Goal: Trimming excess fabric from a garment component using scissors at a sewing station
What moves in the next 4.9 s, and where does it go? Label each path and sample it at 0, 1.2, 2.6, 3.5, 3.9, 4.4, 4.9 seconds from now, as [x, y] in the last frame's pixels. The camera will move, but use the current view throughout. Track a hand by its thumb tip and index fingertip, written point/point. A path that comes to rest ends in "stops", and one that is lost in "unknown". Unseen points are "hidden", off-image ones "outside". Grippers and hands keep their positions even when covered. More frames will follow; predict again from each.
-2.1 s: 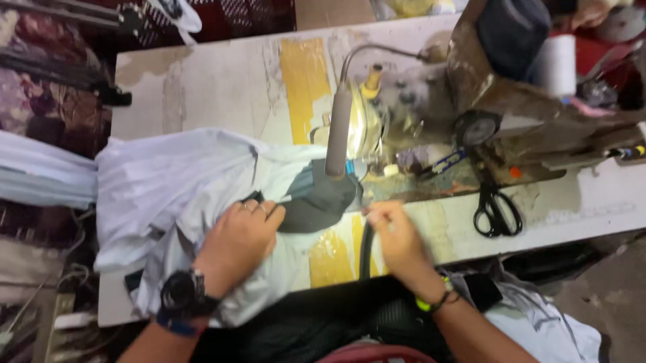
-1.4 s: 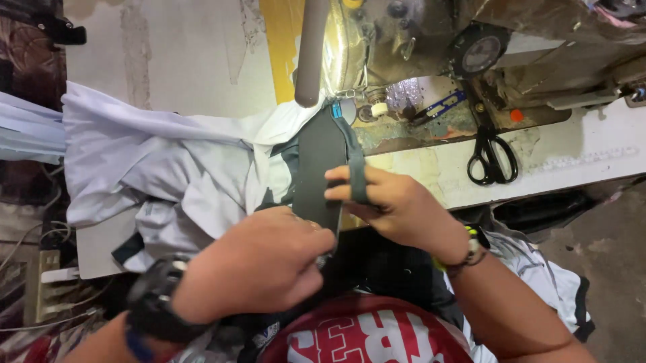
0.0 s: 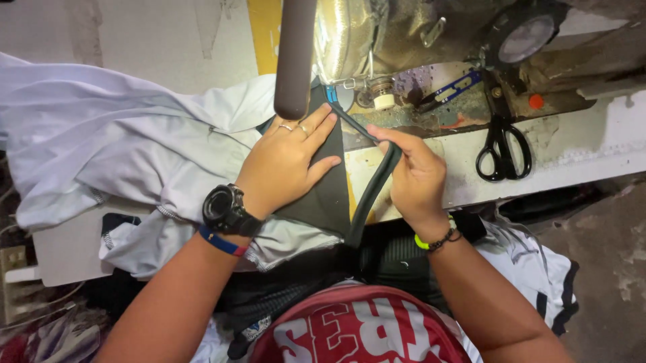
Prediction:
white jersey with dark collar: [172, 151] [173, 159] [174, 159] [179, 141] [190, 131] [185, 112] [159, 138]
dark fabric binding strip: [382, 173] [337, 191] [338, 195] [339, 201] [345, 203] [346, 193] [367, 164]
left hand: [335, 156]/[333, 117] [335, 194]/[329, 129] [341, 203]/[329, 133] [333, 191]/[335, 131] [332, 164]/[323, 116] [330, 133]/[318, 78] [336, 219]/[304, 210]
right hand: [384, 139]/[379, 134] [344, 203]/[330, 192] [349, 199]/[334, 191] [343, 194]/[334, 184] [346, 171]/[336, 165] [335, 139]/[323, 119] [356, 117]/[353, 134]

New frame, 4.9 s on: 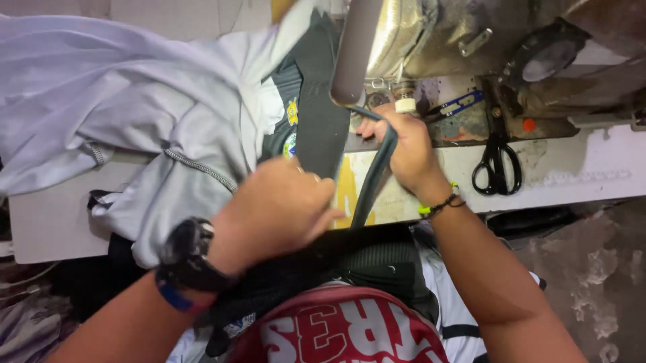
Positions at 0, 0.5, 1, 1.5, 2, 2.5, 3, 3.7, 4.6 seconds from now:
white jersey with dark collar: [177, 116] [197, 129] [206, 131] [190, 124] [201, 126] [203, 125] [199, 121] [193, 93] [192, 134]
dark fabric binding strip: [378, 166] [382, 169] [351, 196] [396, 179] [352, 186] [350, 193] [349, 191] [346, 186] [340, 198]
left hand: [343, 217]/[312, 205] [312, 178]/[328, 152] [357, 221]/[329, 241] [349, 190]/[346, 139] [351, 203]/[339, 143] [344, 202]/[346, 146] [342, 195]/[349, 143] [336, 147]/[334, 99] [298, 221]/[299, 226]
right hand: [374, 120]/[366, 136] [353, 190]/[355, 186] [347, 286]/[338, 282] [397, 154]/[386, 143] [356, 193]/[346, 182] [358, 193]/[346, 183] [354, 187]/[345, 177] [351, 144]/[341, 133] [343, 134]/[338, 124]

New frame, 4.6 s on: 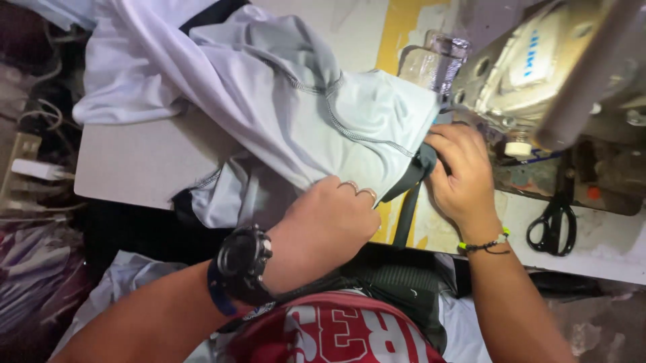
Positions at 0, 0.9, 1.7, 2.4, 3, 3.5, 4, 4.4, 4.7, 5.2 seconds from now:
white jersey with dark collar: [278, 111] [263, 76] [258, 92] [252, 100] [274, 109] [255, 106] [258, 99] stops
dark fabric binding strip: [407, 214] [494, 198] [443, 208] [509, 226] [433, 203] [483, 197] [434, 212] [421, 208] [479, 217] [422, 209]
left hand: [358, 224]/[357, 229] [397, 128]/[408, 109] [366, 181]/[359, 190] [414, 210]/[431, 163] [426, 241]/[410, 244] [415, 212]/[425, 157] [401, 221]/[421, 154] [394, 215]/[422, 152] [407, 223]/[429, 147] [401, 215]/[426, 155]
right hand: [433, 153]/[424, 141] [457, 177]/[457, 157] [416, 231]/[407, 225] [545, 207]/[523, 194] [455, 205]/[464, 182] [476, 166]/[484, 157] [440, 202]/[428, 189] [425, 218]/[412, 201] [512, 199]/[485, 183] [429, 218]/[417, 205]

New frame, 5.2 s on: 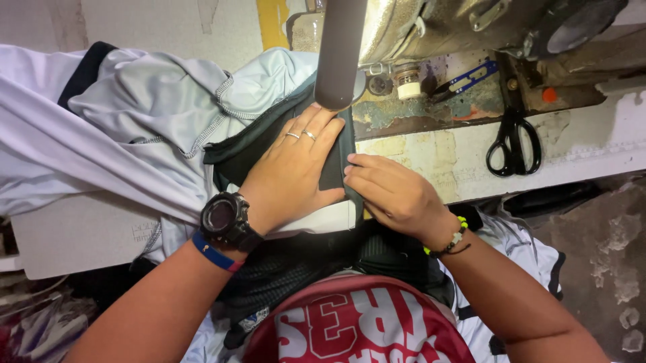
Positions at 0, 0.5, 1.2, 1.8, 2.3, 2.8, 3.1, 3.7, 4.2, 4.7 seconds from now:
white jersey with dark collar: [167, 126] [169, 128] [170, 113] [174, 103] [172, 113] [177, 121] [177, 121] [172, 115] stops
dark fabric binding strip: [350, 182] [350, 190] [356, 190] [360, 176] [369, 161] [375, 152] [376, 159] [399, 153] [404, 150] [352, 163]
left hand: [343, 192]/[342, 124] [344, 195]/[338, 139] [346, 144]/[340, 94] [332, 137]/[326, 122] [346, 148]/[339, 139] [333, 257]/[307, 258] [331, 320]/[325, 336] [352, 164]/[349, 150] [344, 148]/[345, 141] [340, 157]/[344, 109]
right hand: [359, 189]/[345, 179] [361, 192]/[343, 182] [358, 146]/[342, 141] [358, 114]/[342, 105] [399, 89]/[384, 85] [389, 89]/[385, 93] [390, 91]/[388, 91] [389, 90]/[386, 96] [392, 93]/[394, 90] [357, 162]/[340, 155]

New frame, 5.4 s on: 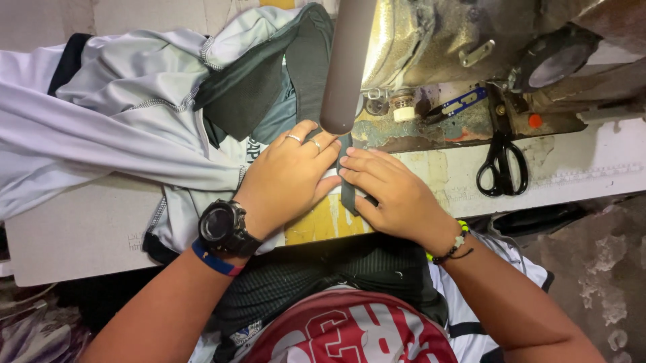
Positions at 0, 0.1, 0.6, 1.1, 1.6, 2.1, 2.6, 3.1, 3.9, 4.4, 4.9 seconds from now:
white jersey with dark collar: [172, 126] [171, 127] [171, 114] [178, 113] [177, 114] [179, 112] [178, 115] [173, 110] stops
dark fabric binding strip: [348, 192] [347, 189] [372, 197] [378, 171] [357, 189] [353, 192] [349, 193] [346, 187] [347, 200] [351, 221] hidden
blue thread snips: [457, 104] [457, 104] [457, 104] [457, 104] [457, 104] [457, 104] [457, 104] [469, 97] hidden hidden [416, 90]
left hand: [340, 174]/[339, 146] [338, 169]/[337, 142] [335, 145]/[327, 121] [339, 137]/[331, 140] [334, 139]/[330, 135] [334, 140]/[329, 132] [332, 140]/[334, 133] [328, 127]/[331, 118] [346, 155]/[343, 150] [356, 169]/[352, 171] [331, 125]/[330, 118]
right hand: [346, 193]/[340, 173] [347, 189]/[342, 169] [341, 153]/[336, 139] [364, 118]/[357, 115] [359, 157]/[342, 148] [354, 160]/[342, 153] [347, 165]/[344, 154] [399, 136]/[387, 121] [399, 133]/[399, 132] [361, 121]/[369, 121] [351, 130]/[348, 121]

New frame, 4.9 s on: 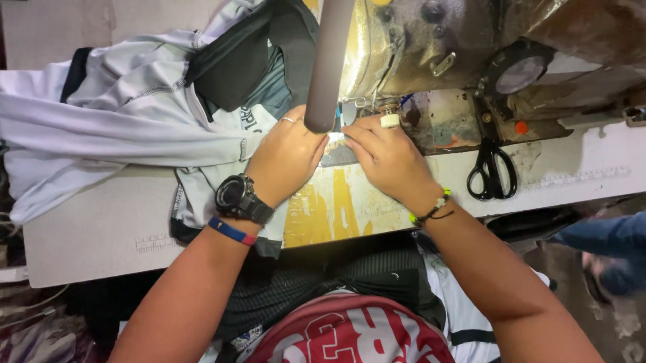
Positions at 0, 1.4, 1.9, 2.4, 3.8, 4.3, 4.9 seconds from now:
white jersey with dark collar: [182, 121] [169, 96] [152, 105] [107, 122] [111, 192] [127, 202] [138, 201]
large black scissors: [489, 151] [489, 151] [489, 151] [489, 151] [489, 151] [493, 154] [492, 197]
blue thread snips: [404, 101] hidden hidden hidden [356, 151] [423, 148] [423, 148]
left hand: [327, 134]/[326, 127] [312, 106]/[320, 107] [325, 104]/[331, 72] [244, 98]/[219, 62] [268, 213]/[260, 198] [287, 206]/[273, 162] [291, 205]/[276, 178]
right hand: [345, 138]/[343, 130] [477, 159]/[472, 153] unknown

